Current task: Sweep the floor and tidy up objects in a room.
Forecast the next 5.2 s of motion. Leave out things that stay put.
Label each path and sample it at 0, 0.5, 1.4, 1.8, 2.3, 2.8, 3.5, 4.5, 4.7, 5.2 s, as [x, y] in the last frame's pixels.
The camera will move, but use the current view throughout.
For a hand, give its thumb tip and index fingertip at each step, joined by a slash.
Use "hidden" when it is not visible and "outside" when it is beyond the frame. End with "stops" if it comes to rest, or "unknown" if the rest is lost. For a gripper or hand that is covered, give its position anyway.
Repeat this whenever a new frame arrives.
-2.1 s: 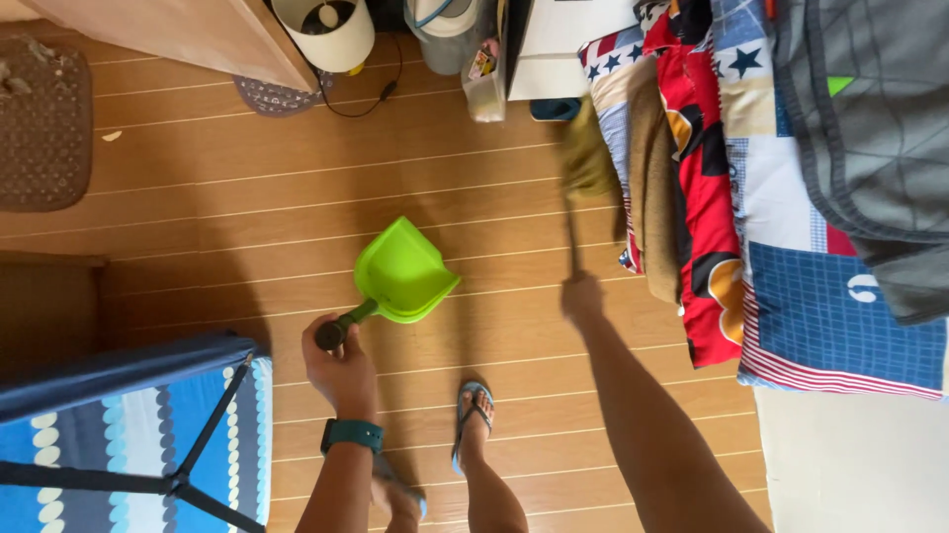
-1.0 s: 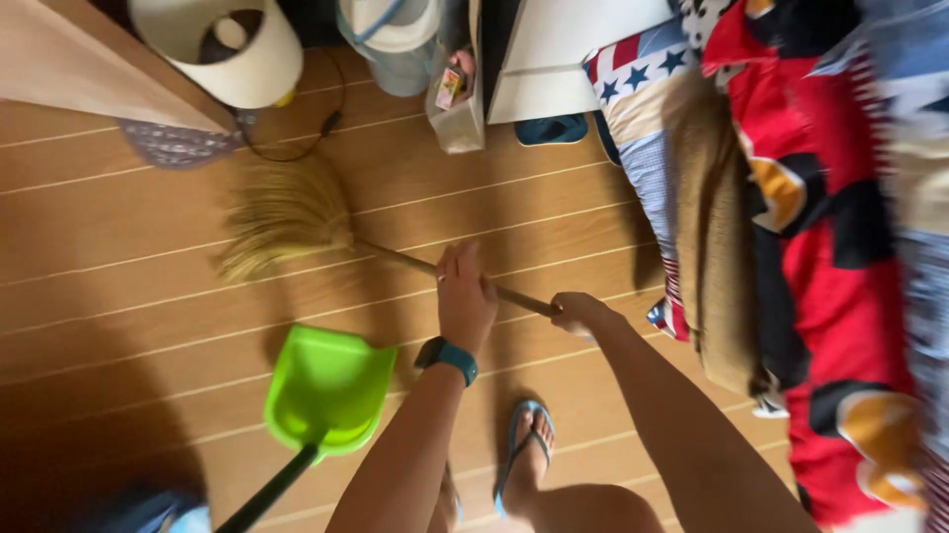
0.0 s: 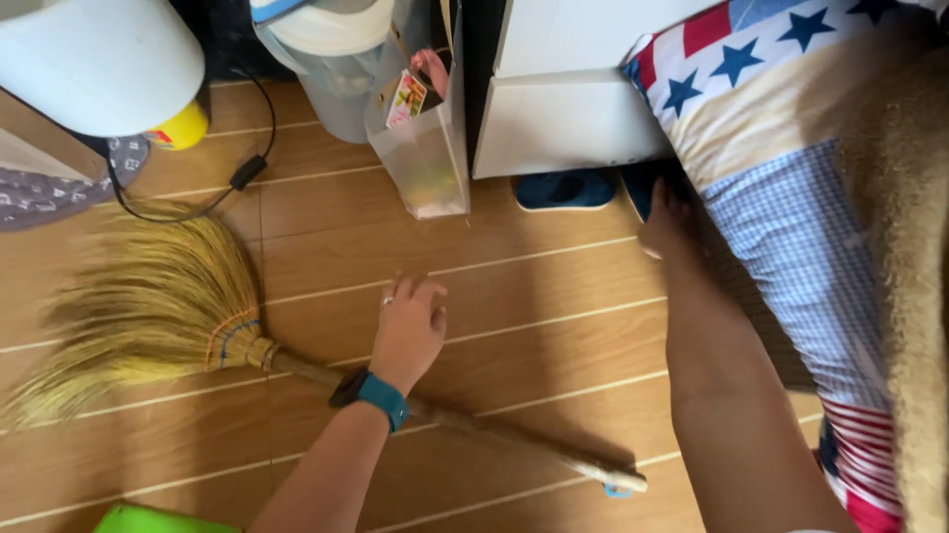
straw broom with wooden handle: [319, 373] [319, 373] [264, 385] [325, 331] [642, 417] [546, 319] outside [33, 178] [141, 128] [273, 168]
small dark blue slipper: [565, 190] [464, 237] [353, 280] [339, 205] [256, 385] [151, 465] outside [500, 267] [435, 137] [435, 137]
small dark blue slipper: [645, 187] [502, 254] [416, 328] [394, 206] [340, 367] [271, 442] [265, 529] [547, 264] [553, 213] [553, 213]
translucent plastic bag with strap: [423, 126] [423, 126] [423, 126] [423, 126] [423, 126] [423, 126] [423, 126] [423, 126] [423, 126] [386, 131]
left hand: [438, 311]/[440, 291] [402, 315]/[404, 292] [399, 342]/[399, 296] [364, 238]/[354, 226] [314, 454]/[278, 411] outside/[180, 507] outside [470, 367]/[478, 339] [253, 348]/[252, 340] [325, 181]/[334, 169]
right hand: [647, 223]/[663, 174] [487, 247]/[492, 250] [399, 438]/[383, 409] [448, 418]/[452, 392] outside [559, 356]/[541, 377] outside [354, 436]/[428, 406] [389, 240]/[417, 238] [414, 163]/[443, 182]

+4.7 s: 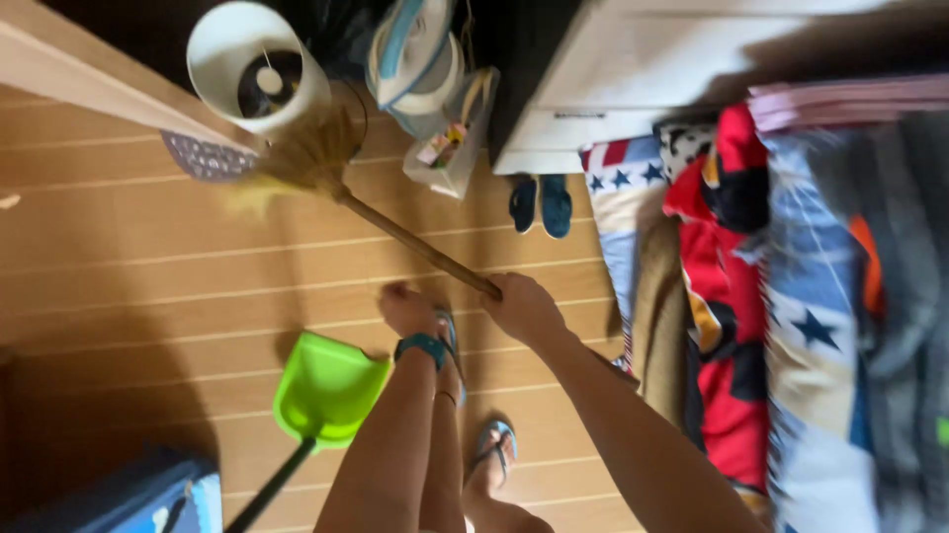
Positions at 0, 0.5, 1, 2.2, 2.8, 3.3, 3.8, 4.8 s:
straw broom with wooden handle: [400, 234] [422, 218] [406, 217] [512, 221] [508, 236] [499, 228] [488, 203] [372, 280]
translucent plastic bag with strap: [449, 145] [456, 143] [444, 137] [350, 257] [296, 251] [434, 187] [475, 121] [445, 142]
left hand: [408, 286]/[406, 282] [419, 177]/[424, 168] [419, 162]/[413, 170] [323, 308]/[319, 302] [315, 300]/[309, 296] [394, 223]/[400, 218] [474, 172]/[461, 136] [318, 409]/[309, 405]
right hand: [481, 294]/[485, 286] [483, 240]/[492, 241] [481, 259]/[490, 267] [532, 263]/[519, 260] [517, 262]/[519, 272] [542, 256]/[552, 243] [516, 202]/[536, 215] [419, 313]/[417, 300]

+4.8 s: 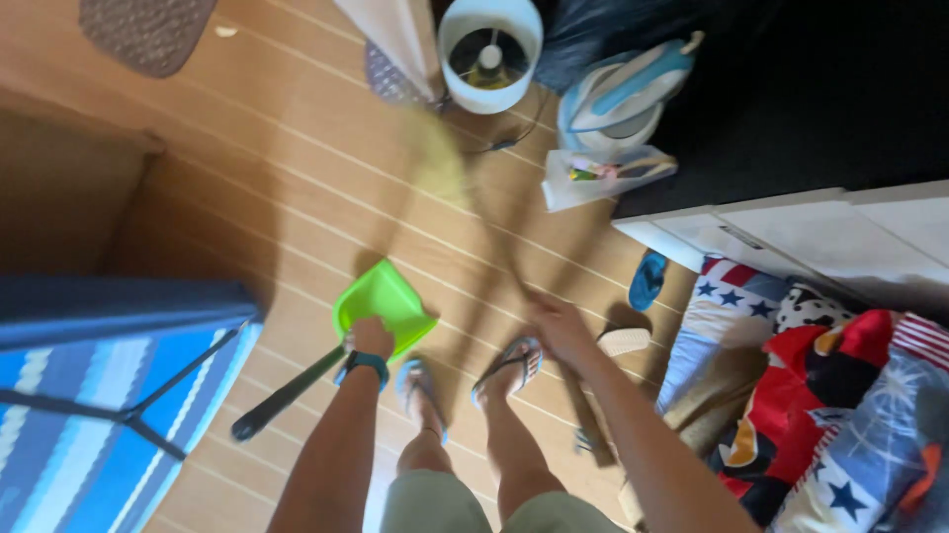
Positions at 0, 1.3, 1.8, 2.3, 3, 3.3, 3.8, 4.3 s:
straw broom with wooden handle: [507, 264] [267, 254] [285, 327] outside [285, 518] outside [303, 305] [244, 161]
green long-handled dustpan: [383, 308] [274, 390] [282, 447] [343, 458] outside outside [326, 443] [298, 353]
left hand: [388, 330]/[379, 322] [219, 496]/[222, 493] outside outside outside outside outside [287, 436]/[277, 442]
right hand: [532, 310]/[529, 297] [305, 281]/[309, 295] [330, 358]/[334, 359] outside outside outside [399, 317]/[387, 294] [317, 166]/[309, 146]

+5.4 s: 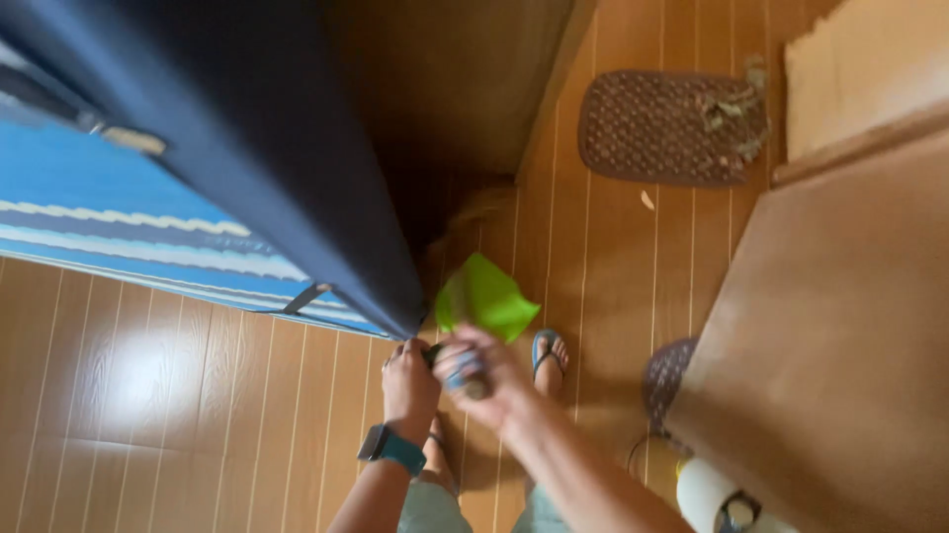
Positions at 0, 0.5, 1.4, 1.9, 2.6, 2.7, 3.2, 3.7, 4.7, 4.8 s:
straw broom with wooden handle: [463, 289] [427, 203] [552, 254] [597, 198] [613, 165] [630, 114] [601, 150] [713, 262] outside outside
green long-handled dustpan: [486, 301] [494, 269] [482, 286] [537, 314] [501, 242] [499, 239] [490, 224] [482, 228] stops
wooden door: [830, 341] [830, 341] [830, 341] [830, 341] [830, 341] [830, 341] [830, 341] [830, 341] outside outside
left hand: [434, 361]/[426, 348] [442, 313]/[429, 307] [448, 317]/[439, 312] [479, 311]/[469, 303] [481, 267]/[473, 255] [478, 265]/[470, 253] [457, 248]/[449, 232] [552, 287]/[551, 254] outside outside/[800, 530]
right hand: [460, 325]/[454, 336] [443, 226]/[452, 233] [570, 309]/[569, 311] [619, 236]/[624, 226] [640, 206]/[636, 210] [649, 203]/[645, 197] [618, 191]/[614, 189] [734, 335]/[708, 321] outside outside

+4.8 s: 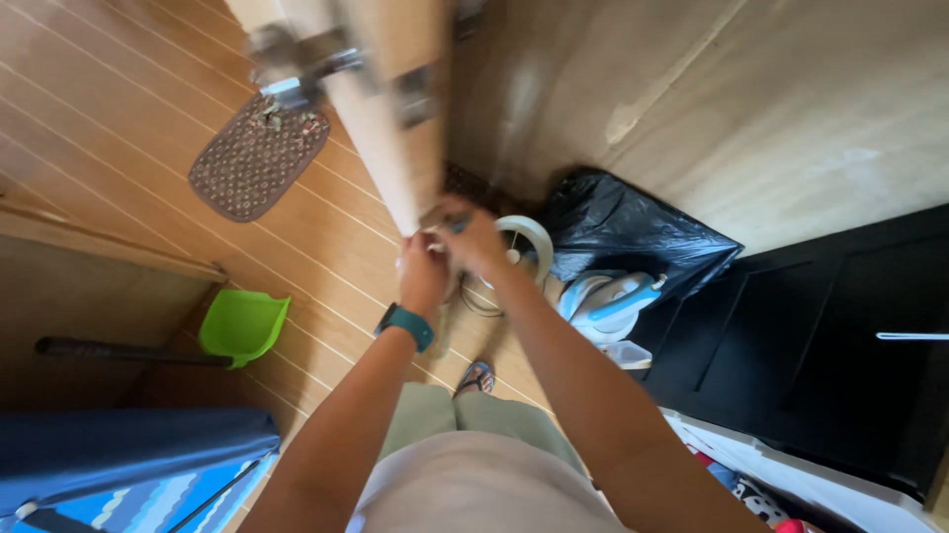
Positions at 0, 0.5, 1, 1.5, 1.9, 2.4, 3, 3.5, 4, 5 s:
straw broom with wooden handle: [448, 281] [440, 230] [447, 214] [432, 204] [434, 213] [410, 127] [472, 225] [384, 151] [439, 193] [441, 268]
wooden door: [385, 104] [146, 112] stops
purple-grey patterned floor mat: [304, 223] [304, 223] [304, 223] [304, 223] [448, 197] [346, 135] [294, 133] [250, 182] [242, 214] [313, 232]
left hand: [436, 252]/[433, 235] [443, 242]/[438, 225] [425, 239]/[441, 219] [419, 266]/[418, 266] [427, 267]/[416, 272] [352, 192]/[344, 196] [291, 209]/[288, 218] [255, 226]/[252, 229] [238, 247]/[224, 247] [285, 230]/[278, 231]
right hand: [436, 226]/[436, 209] [455, 194]/[424, 196] [469, 259]/[464, 249] [471, 214]/[472, 208] [482, 221]/[482, 214] [467, 178]/[477, 178] [483, 273]/[486, 259] [385, 186]/[387, 195] [454, 240]/[460, 236] [421, 317]/[426, 313]

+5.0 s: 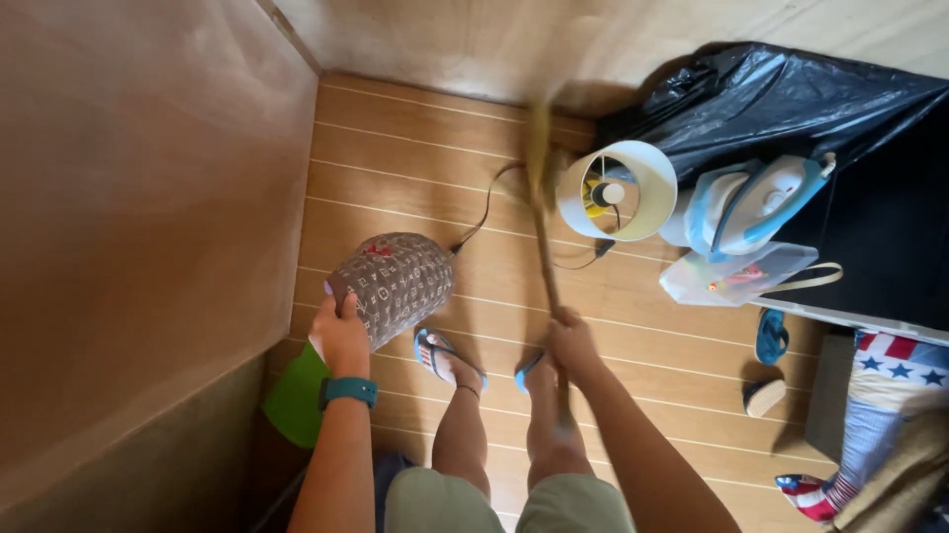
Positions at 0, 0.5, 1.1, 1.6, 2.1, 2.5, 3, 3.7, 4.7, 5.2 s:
straw broom with wooden handle: [546, 252] [492, 201] [475, 152] [465, 156] [439, 178] [463, 156] [551, 161] [586, 171] [684, 307] [663, 284]
purple-grey patterned floor mat: [391, 284] [366, 305] [360, 179] [454, 146] stops
yellow table lamp with white shade and cord: [617, 192] [617, 192] [617, 192] [617, 192] [617, 192] [617, 192] [604, 196] [552, 233] [460, 317] [457, 311]
left hand: [353, 294]/[343, 296] [327, 311]/[307, 313] [326, 166]/[314, 161] [469, 249]/[464, 255] [439, 248]/[432, 238] [531, 249]/[532, 236] [585, 222]/[584, 224] [512, 259]/[506, 247] [433, 360]/[432, 361] [430, 350]/[431, 355]
right hand: [551, 322]/[550, 312] [506, 236]/[502, 230] [517, 233]/[514, 191] [516, 233]/[527, 203] [512, 248]/[518, 238] [535, 243]/[539, 234] [645, 245]/[658, 240] [660, 237]/[661, 222] [690, 366]/[684, 357] [698, 345]/[691, 317]

